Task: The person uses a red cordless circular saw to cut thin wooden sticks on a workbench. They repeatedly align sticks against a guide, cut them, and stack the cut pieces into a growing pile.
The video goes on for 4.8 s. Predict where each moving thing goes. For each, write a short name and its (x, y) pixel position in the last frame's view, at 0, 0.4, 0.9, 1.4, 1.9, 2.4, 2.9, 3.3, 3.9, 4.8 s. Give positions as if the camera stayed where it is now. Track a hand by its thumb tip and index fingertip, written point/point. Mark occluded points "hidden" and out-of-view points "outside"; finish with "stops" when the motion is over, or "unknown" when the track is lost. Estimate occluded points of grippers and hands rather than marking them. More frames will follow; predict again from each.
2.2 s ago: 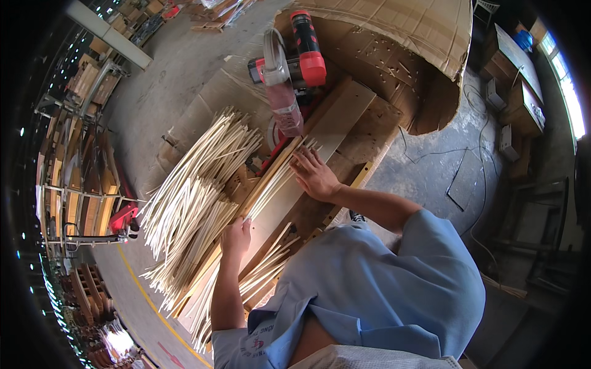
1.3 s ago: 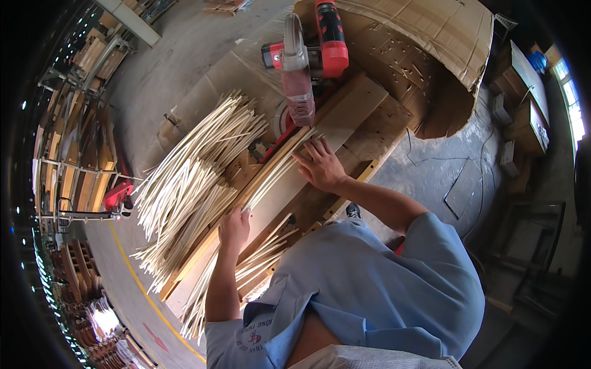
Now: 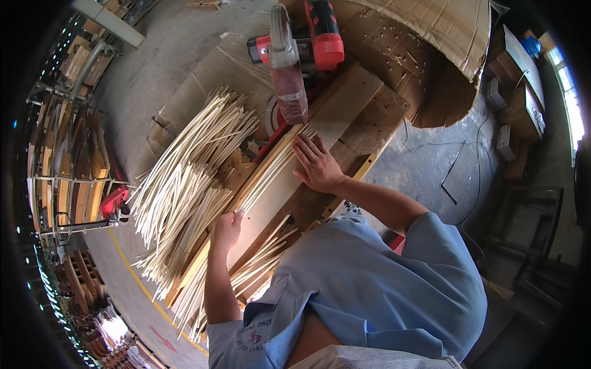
bunch of thin wooden sticks: (241, 210) (240, 209) (238, 212) (249, 202) (253, 199) stops
left hand: (241, 211)/(234, 224) (240, 211)/(233, 225) (262, 187)/(258, 181) (292, 164)/(293, 148) stops
right hand: (295, 171)/(294, 144) (295, 171)/(293, 144) (294, 174)/(293, 144) (294, 180)/(292, 141) (309, 154)/(320, 126) (308, 155)/(317, 130) (308, 154)/(315, 132) (308, 153)/(317, 128) stops

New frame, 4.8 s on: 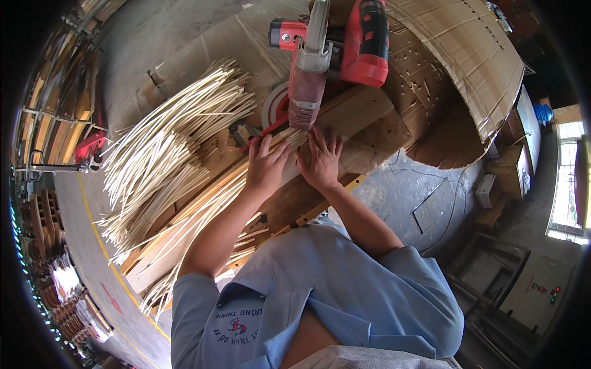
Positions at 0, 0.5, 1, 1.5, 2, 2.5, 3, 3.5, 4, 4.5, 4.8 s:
right hand: (298, 154)/(312, 130) (295, 153)/(311, 126) (295, 152)/(309, 127) (297, 155)/(308, 135) (297, 156)/(307, 137) (297, 155)/(298, 136) (302, 153)/(302, 131) (302, 153)/(301, 131) (303, 152)/(301, 133) outside/(346, 15) (354, 5)/(349, 7)

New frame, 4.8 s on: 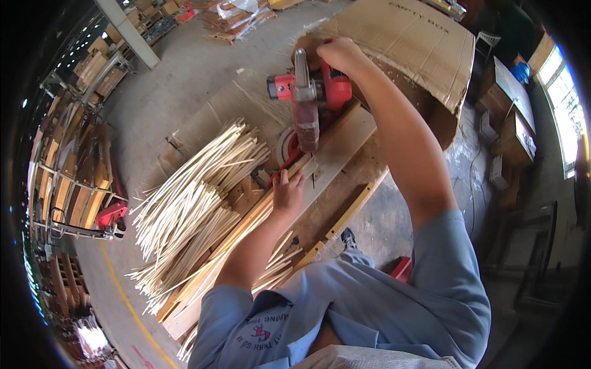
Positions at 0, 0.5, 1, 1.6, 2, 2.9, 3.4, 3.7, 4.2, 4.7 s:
red circular saw: (309, 90) (312, 102) (315, 113) (317, 120) (315, 122) (315, 123) (315, 125) (315, 123) (311, 100) (310, 90)
right hand: (323, 49)/(321, 51) (322, 65)/(344, 63) (326, 93)/(348, 95) (333, 114)/(352, 117) (336, 125)/(350, 125) (337, 132)/(351, 131) (337, 143)/(352, 139) (336, 143)/(352, 139) (325, 52)/(341, 61) (376, 166)/(382, 158)

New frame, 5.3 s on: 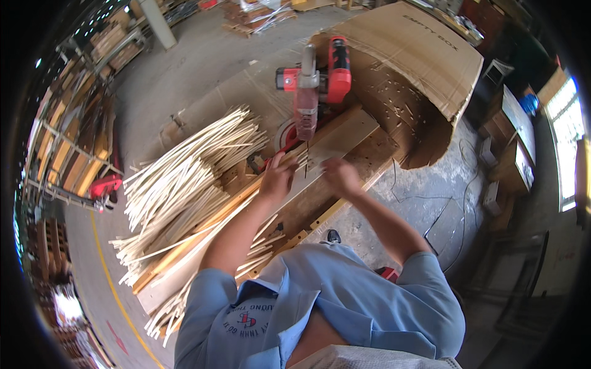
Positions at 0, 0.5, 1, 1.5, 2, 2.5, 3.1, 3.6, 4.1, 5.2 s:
bunch of thin wooden sticks: (241, 209) (230, 228) (164, 195) (142, 138) (181, 146) hidden hidden hidden hidden hidden
bunch of thin wooden sticks: (249, 258) (249, 258) (249, 258) (249, 258) (249, 258) (249, 258) (207, 282) (201, 279) (198, 271) (209, 269)
left hand: (291, 174)/(298, 165) (244, 210)/(245, 198) (221, 243)/(218, 231) (224, 251)/(222, 248) (230, 257)/(225, 250) (228, 253)/(224, 246) (214, 251)/(213, 245) (209, 261)/(210, 254) (234, 257)/(238, 249) (232, 250)/(237, 248)
right hand: (324, 175)/(323, 166) (294, 181)/(287, 175) (236, 159)/(232, 154) (189, 120)/(203, 112) (213, 119)/(226, 114) (195, 101)/(201, 94) (254, 259)/(250, 246) (247, 244)/(246, 240) (243, 235)/(245, 231) (254, 236)/(254, 225)

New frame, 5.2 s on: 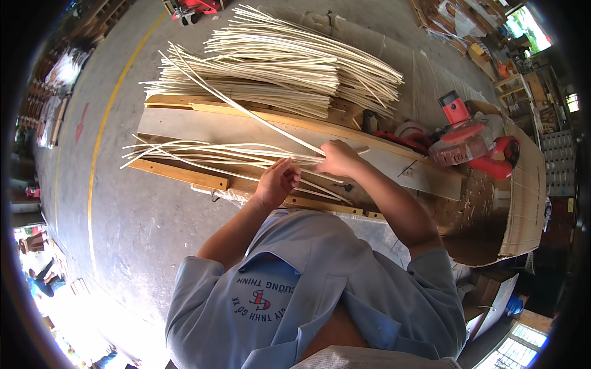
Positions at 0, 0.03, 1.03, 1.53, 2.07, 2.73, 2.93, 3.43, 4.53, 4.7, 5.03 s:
bunch of thin wooden sticks: (238, 150) (239, 151) (240, 103) (394, 33) (393, 23) (416, 27) (425, 30) (387, 4) (289, 139) (290, 150) (290, 156)
left hand: (288, 159)/(293, 161) (288, 160)/(293, 161) (302, 187)/(310, 173) (303, 181)/(306, 165) (422, 123)/(428, 97) (415, 131)/(422, 112) (411, 129)/(413, 119) (393, 109)/(388, 113) (358, 182)/(369, 166) (349, 178)/(354, 158) (335, 173)/(333, 161)
right hand: (315, 167)/(321, 158) (316, 168)/(321, 158) (328, 122)/(336, 123) (345, 115)/(340, 114) (329, 144)/(328, 144) (332, 136)/(331, 130) (332, 136)/(328, 134) (323, 131)/(323, 127) (373, 173)/(375, 167) (378, 169)/(379, 166) (384, 173)/(389, 171)

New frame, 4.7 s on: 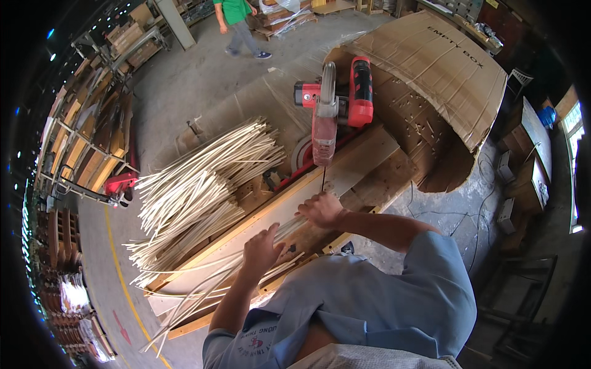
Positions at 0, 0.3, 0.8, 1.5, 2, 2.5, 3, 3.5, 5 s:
bunch of thin wooden sticks: (242, 258) (249, 259) (258, 236) (251, 230) (252, 229) (251, 230) (251, 230) (251, 229) (260, 229)
left hand: (286, 245)/(277, 228) (276, 250)/(270, 242) (271, 230)/(265, 228) (266, 226)/(260, 223) (267, 226)/(261, 222) (267, 225)/(261, 222) (267, 224)/(263, 220) (267, 224)/(263, 219) (307, 203)/(307, 193)
right hand: (303, 214)/(303, 211) (315, 209)/(317, 202) (315, 219)/(311, 199) (311, 219)/(315, 186) (314, 218)/(319, 187) (314, 218)/(318, 186) (315, 217)/(316, 180) stops

